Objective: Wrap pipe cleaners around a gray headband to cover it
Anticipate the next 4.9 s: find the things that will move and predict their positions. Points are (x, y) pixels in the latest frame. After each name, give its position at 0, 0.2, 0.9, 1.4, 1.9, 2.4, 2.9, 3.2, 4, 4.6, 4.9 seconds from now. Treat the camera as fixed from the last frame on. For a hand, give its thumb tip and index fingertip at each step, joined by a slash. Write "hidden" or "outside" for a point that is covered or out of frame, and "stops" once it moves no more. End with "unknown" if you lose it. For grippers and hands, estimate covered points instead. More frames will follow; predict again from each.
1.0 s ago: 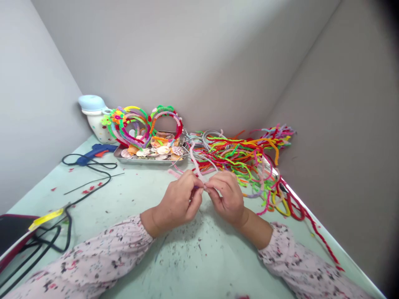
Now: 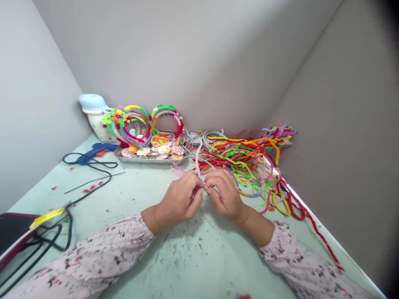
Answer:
partly wrapped gray headband: (199, 187) (200, 187) (200, 186) (197, 182) (200, 180) (200, 176) (196, 171) (196, 171) (197, 177) (196, 180) (196, 180)
pale pink pipe cleaner: (197, 156) (198, 156) (202, 156) (208, 156) (212, 158) (206, 183) (219, 188) (239, 168) (236, 229) (236, 159) (233, 156)
left hand: (201, 192)/(204, 190) (200, 192)/(204, 191) (200, 191)/(203, 189) (198, 183)/(202, 179) (200, 180)/(204, 184) (199, 177)/(203, 179) (198, 170)/(199, 172) (199, 171)/(199, 174) (203, 177)/(202, 180) (203, 181)/(201, 184) (203, 182)/(202, 183)
right hand: (208, 189)/(206, 189) (208, 190)/(205, 191) (207, 188)/(205, 193) (209, 185)/(206, 181) (204, 185)/(208, 178) (202, 191)/(206, 173) (207, 194)/(205, 163) (218, 174)/(211, 165) (209, 184)/(205, 179) (206, 180)/(207, 183) (207, 181)/(208, 183)

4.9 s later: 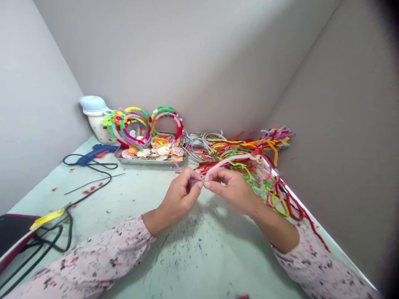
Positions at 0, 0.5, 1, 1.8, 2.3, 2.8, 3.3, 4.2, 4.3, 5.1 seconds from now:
pale pink pipe cleaner: (232, 158) (224, 158) (221, 150) (219, 145) (212, 161) (208, 171) (204, 180) (202, 190) (202, 183) (201, 185)
right hand: (206, 183)/(207, 184) (208, 181)/(211, 188) (206, 180)/(207, 174) (207, 180)/(205, 176) (208, 182)/(205, 181) (207, 184)/(205, 188) (204, 185)/(203, 189) (202, 185)/(202, 192) (202, 187)/(200, 187) (201, 186)/(203, 177)

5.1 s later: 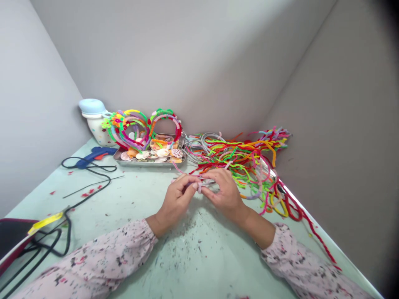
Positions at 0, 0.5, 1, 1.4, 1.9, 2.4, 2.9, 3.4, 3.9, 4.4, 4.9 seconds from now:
partly wrapped gray headband: (195, 183) (195, 179) (192, 175) (193, 175) (191, 173) (194, 178) (196, 182) stops
pale pink pipe cleaner: (201, 186) (200, 189) (207, 198) (208, 206) (231, 222) (227, 230) (223, 238) (225, 241) (224, 238) (233, 233) (250, 212)
left hand: (197, 184)/(201, 185) (195, 181)/(199, 182) (192, 176)/(196, 177) (194, 175)/(196, 177) (192, 173)/(194, 174) (196, 177)/(198, 179) (199, 182)/(201, 182) (200, 183)/(202, 183) (199, 181)/(201, 182) (199, 182)/(200, 185) (199, 184)/(200, 187)
right hand: (200, 187)/(202, 178) (199, 189)/(203, 172) (199, 202)/(203, 166) (198, 207)/(197, 176) (201, 204)/(196, 179) (201, 191)/(196, 175) (205, 186)/(199, 185) (205, 187)/(199, 188) (206, 188)/(202, 185) (207, 189)/(203, 187) (207, 185)/(206, 186)

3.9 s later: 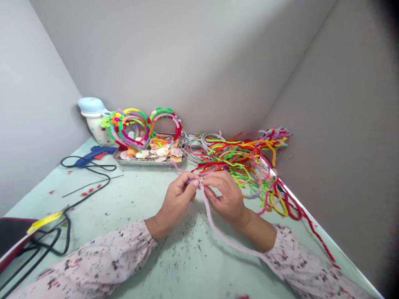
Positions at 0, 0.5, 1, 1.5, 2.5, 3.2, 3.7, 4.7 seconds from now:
pale pink pipe cleaner: (224, 238) (233, 233) (250, 212) (235, 173) (222, 165) (217, 162) (216, 163) (216, 159)
left hand: (199, 181)/(201, 182) (199, 182)/(199, 184) (199, 183)/(200, 186) (198, 183)/(198, 187) (199, 188)/(199, 187) (200, 192)/(198, 192) (199, 192)/(197, 193) (194, 184)/(196, 187)
right hand: (206, 187)/(202, 184) (207, 188)/(203, 186) (207, 185)/(206, 185) (203, 183)/(201, 182) (203, 181)/(201, 185) (200, 185)/(206, 193) (200, 185)/(205, 194) (201, 187)/(200, 185)

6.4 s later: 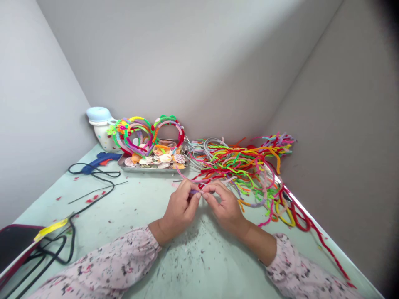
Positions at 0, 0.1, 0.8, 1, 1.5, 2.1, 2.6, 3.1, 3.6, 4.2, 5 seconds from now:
partly wrapped gray headband: (195, 192) (195, 192) (194, 193) (194, 193) (193, 192) (195, 189) (191, 183) (190, 180) (194, 183) (196, 192) (197, 191)
pale pink pipe cleaner: (218, 182) (218, 183) (217, 183) (217, 183) (215, 181) (211, 180) (208, 178) (200, 216) (208, 215) (207, 221) (211, 218)
left hand: (199, 194)/(201, 195) (199, 194)/(200, 195) (198, 194)/(199, 196) (199, 194)/(199, 197) (198, 192)/(199, 195) (197, 189)/(201, 190) (191, 183)/(194, 185) (190, 182)/(192, 183) (193, 186)/(195, 189) (200, 193)/(199, 194) (200, 192)/(199, 194)
right hand: (205, 194)/(203, 194) (204, 193)/(203, 196) (203, 194)/(202, 199) (202, 194)/(202, 200) (203, 192)/(201, 199) (207, 191)/(208, 187) (198, 201)/(197, 190) (210, 222)/(198, 216) (212, 191)/(206, 183) (205, 196)/(203, 195) (205, 196)/(204, 197)

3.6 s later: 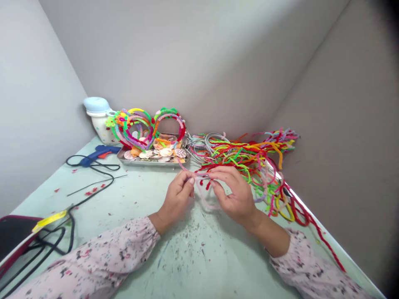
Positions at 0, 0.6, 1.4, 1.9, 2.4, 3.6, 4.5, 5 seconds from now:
partly wrapped gray headband: (195, 177) (197, 186) stops
pale pink pipe cleaner: (209, 208) (209, 214) (212, 211) (216, 206) (222, 200) (228, 170) (228, 166) (226, 166)
left hand: (194, 180)/(197, 183) (201, 186)/(200, 188) (201, 185)/(200, 188) (200, 185)/(199, 188) (200, 188)/(200, 189) (201, 187)/(200, 190) (203, 188)/(202, 191) (204, 192)/(202, 190)
right hand: (214, 184)/(208, 177) (206, 190)/(204, 189) (206, 190)/(205, 190) (204, 190)/(206, 189) (201, 193)/(206, 194) (204, 188)/(207, 192) (207, 185)/(208, 194) (206, 185)/(208, 195)

